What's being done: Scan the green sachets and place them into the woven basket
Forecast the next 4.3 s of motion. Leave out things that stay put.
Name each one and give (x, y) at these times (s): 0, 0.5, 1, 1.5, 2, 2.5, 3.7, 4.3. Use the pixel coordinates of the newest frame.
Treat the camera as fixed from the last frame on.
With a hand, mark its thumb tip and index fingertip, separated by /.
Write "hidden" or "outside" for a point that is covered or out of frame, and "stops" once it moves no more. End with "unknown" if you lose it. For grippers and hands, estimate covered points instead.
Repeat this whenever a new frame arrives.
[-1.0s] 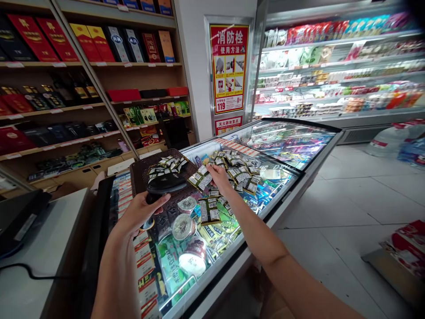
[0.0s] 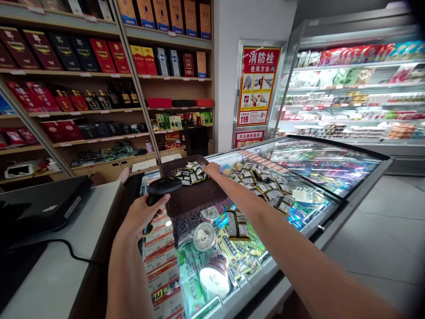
black handheld barcode scanner: (181, 186) (169, 186) (190, 196) (196, 194) (208, 193) (207, 189) (174, 185) (209, 187)
green sachet strip: (200, 171) (206, 170) (223, 181) (218, 192) (242, 187) (245, 177) hidden hidden
green sachet strip: hidden hidden hidden hidden hidden hidden (210, 165) (237, 179)
right hand: (203, 167)/(206, 169) (216, 163)/(214, 163) (233, 173)/(231, 174) (225, 178)/(223, 180) (242, 171)/(239, 173) (256, 164)/(250, 167) (220, 161)/(219, 161) (250, 171)/(249, 176)

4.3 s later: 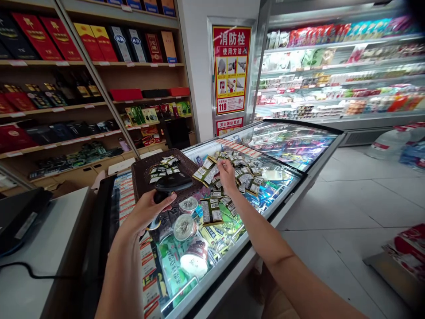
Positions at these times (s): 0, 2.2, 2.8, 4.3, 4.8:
black handheld barcode scanner: (172, 184) (124, 192) (171, 187) (125, 182) (124, 180)
green sachet strip: hidden (171, 167) (204, 178) hidden hidden
left hand: (180, 196)/(173, 196) (135, 201)/(130, 204) (179, 199)/(173, 200) (134, 188)/(129, 192) (134, 187)/(129, 194)
right hand: (218, 162)/(218, 166) (174, 168)/(176, 166) (208, 165)/(209, 166) unknown

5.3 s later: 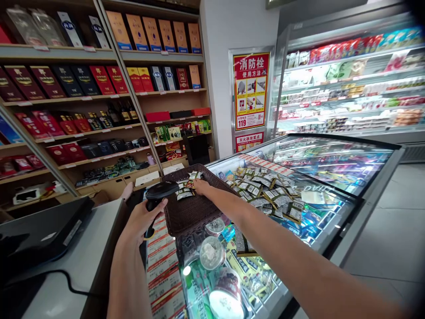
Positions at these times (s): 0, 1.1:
black handheld barcode scanner: (160, 191) (201, 192)
left hand: (172, 201)/(162, 206) (209, 206)/(201, 208)

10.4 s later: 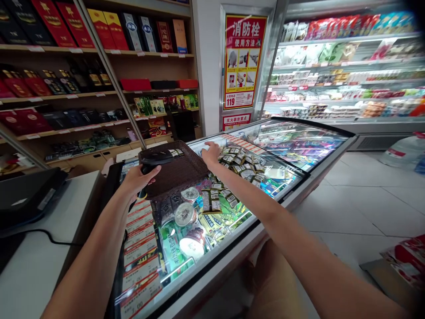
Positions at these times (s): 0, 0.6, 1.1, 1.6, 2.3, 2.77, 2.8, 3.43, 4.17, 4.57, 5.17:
black handheld barcode scanner: (155, 159) (137, 160) (149, 160) (193, 160) (195, 165) (191, 172) (192, 173) (192, 206) (195, 213) stops
green sachet strip: (176, 152) (175, 152) (175, 152) (219, 155) hidden hidden hidden hidden hidden hidden hidden
green sachet strip: (211, 201) (211, 201) (211, 201) (211, 201) (212, 198) (216, 183) (216, 182) (220, 183) hidden hidden hidden
left hand: (165, 168)/(155, 171) (144, 167)/(141, 172) (156, 168)/(152, 172) (198, 169)/(187, 174) (200, 175)/(188, 179) (196, 182)/(186, 185) (196, 182)/(186, 185) (190, 213)/(187, 207) (218, 179)/(203, 144) (216, 181)/(196, 155) (211, 189)/(196, 162)

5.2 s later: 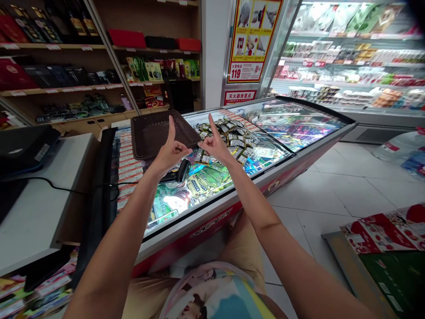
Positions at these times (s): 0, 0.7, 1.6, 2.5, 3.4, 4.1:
left hand: (192, 154)/(180, 127) (201, 211)/(187, 217) (154, 159)/(157, 157) unknown
right hand: (199, 144)/(203, 122) (201, 182)/(208, 190) (200, 182)/(208, 189) (200, 154)/(210, 169) (190, 122)/(193, 150) (188, 123)/(189, 148)

